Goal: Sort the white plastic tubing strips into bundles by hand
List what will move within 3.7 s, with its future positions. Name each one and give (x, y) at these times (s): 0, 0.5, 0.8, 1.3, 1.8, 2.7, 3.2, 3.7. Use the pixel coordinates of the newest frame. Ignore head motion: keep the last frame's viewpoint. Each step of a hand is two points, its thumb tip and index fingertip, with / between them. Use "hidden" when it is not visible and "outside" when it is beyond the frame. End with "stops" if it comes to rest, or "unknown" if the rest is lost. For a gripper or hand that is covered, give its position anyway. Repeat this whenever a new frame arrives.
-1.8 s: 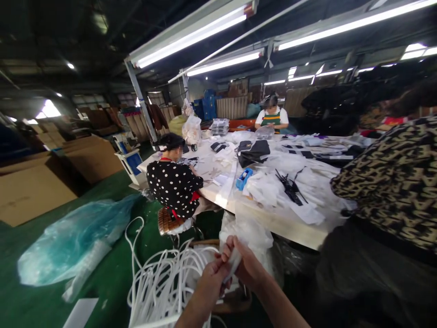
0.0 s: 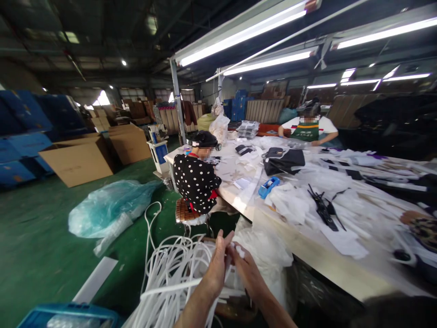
long white tubing coil: (174, 278) (177, 277) (178, 276) (178, 273) (178, 279) (190, 279) (188, 279) (207, 284)
bundle of short white tubing strips: (238, 253) (242, 253) (242, 254) (230, 249) (239, 248) (238, 253) (230, 257) (247, 254)
left hand: (219, 234)/(231, 231) (226, 261)/(231, 263) (231, 258)/(227, 265) (214, 231)/(225, 228) (221, 239)/(231, 237) (206, 230)/(217, 229) (214, 241)/(219, 234) (224, 256)/(229, 252)
right hand: (229, 243)/(227, 251) (253, 228)/(250, 237) (250, 227)/(248, 238) (217, 250)/(217, 249) (231, 239)/(226, 244) (231, 248)/(232, 255) (220, 254)/(215, 250) (249, 233)/(245, 234)

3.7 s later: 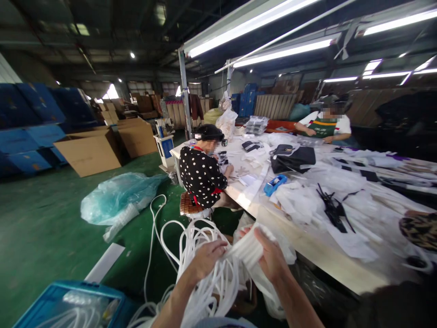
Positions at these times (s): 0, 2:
bundle of short white tubing strips: (249, 248) (236, 248)
left hand: (226, 248)/(231, 245) (221, 232)/(229, 230)
right hand: (252, 227)/(247, 229) (225, 247)/(224, 245)

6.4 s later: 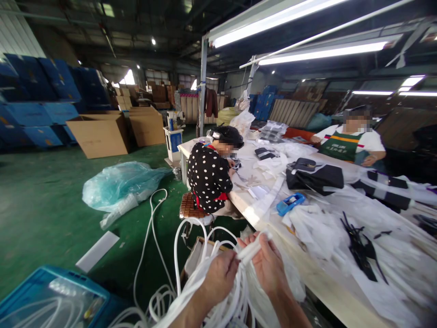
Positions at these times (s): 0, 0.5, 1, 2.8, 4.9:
long white tubing coil: (212, 287) (208, 282) (200, 290) (203, 298) (211, 315)
bundle of short white tubing strips: (251, 249) (243, 247) (223, 253) (230, 260) (247, 270)
left hand: (240, 260)/(240, 268) (200, 225)/(213, 228) (213, 237)/(222, 232) (216, 245)/(222, 240) (225, 276)/(231, 277)
right hand: (259, 233)/(255, 238) (242, 244)/(240, 250) (218, 253)/(217, 254) (223, 256)/(220, 256) (248, 251)/(244, 251)

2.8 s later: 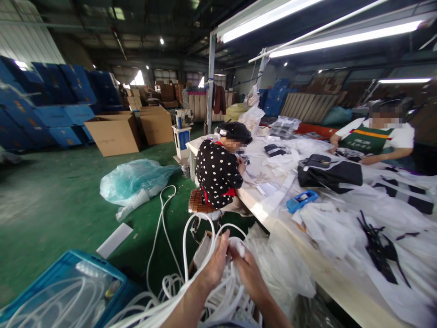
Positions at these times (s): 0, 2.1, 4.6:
long white tubing coil: (212, 282) (219, 298) hidden
bundle of short white tubing strips: (238, 250) (253, 259) (233, 258)
left hand: (224, 235)/(230, 232) (233, 264)/(238, 266) unknown
right hand: (230, 245)/(227, 246) (255, 241)/(251, 242) (218, 254)/(219, 247)

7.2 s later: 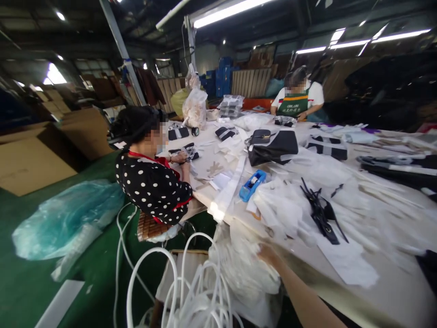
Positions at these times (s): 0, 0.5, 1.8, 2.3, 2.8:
long white tubing coil: (182, 326) (189, 320) outside outside outside

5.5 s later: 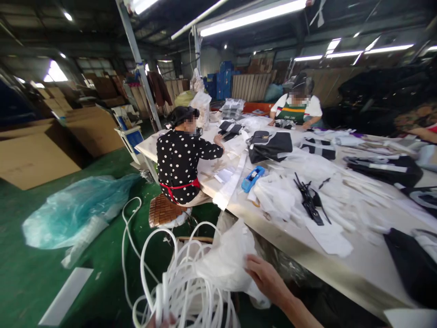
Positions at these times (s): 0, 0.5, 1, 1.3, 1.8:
long white tubing coil: hidden (187, 290) (179, 312) (180, 317) (175, 305)
translucent white plastic bag: (231, 260) (240, 297) (228, 312) (226, 292) (230, 296)
short white tubing piece: hidden (231, 318) (193, 299) (187, 304) (197, 306)
right hand: (246, 269)/(247, 282) (232, 325)/outside (267, 325)/outside (274, 314)/(275, 327) (279, 316)/outside

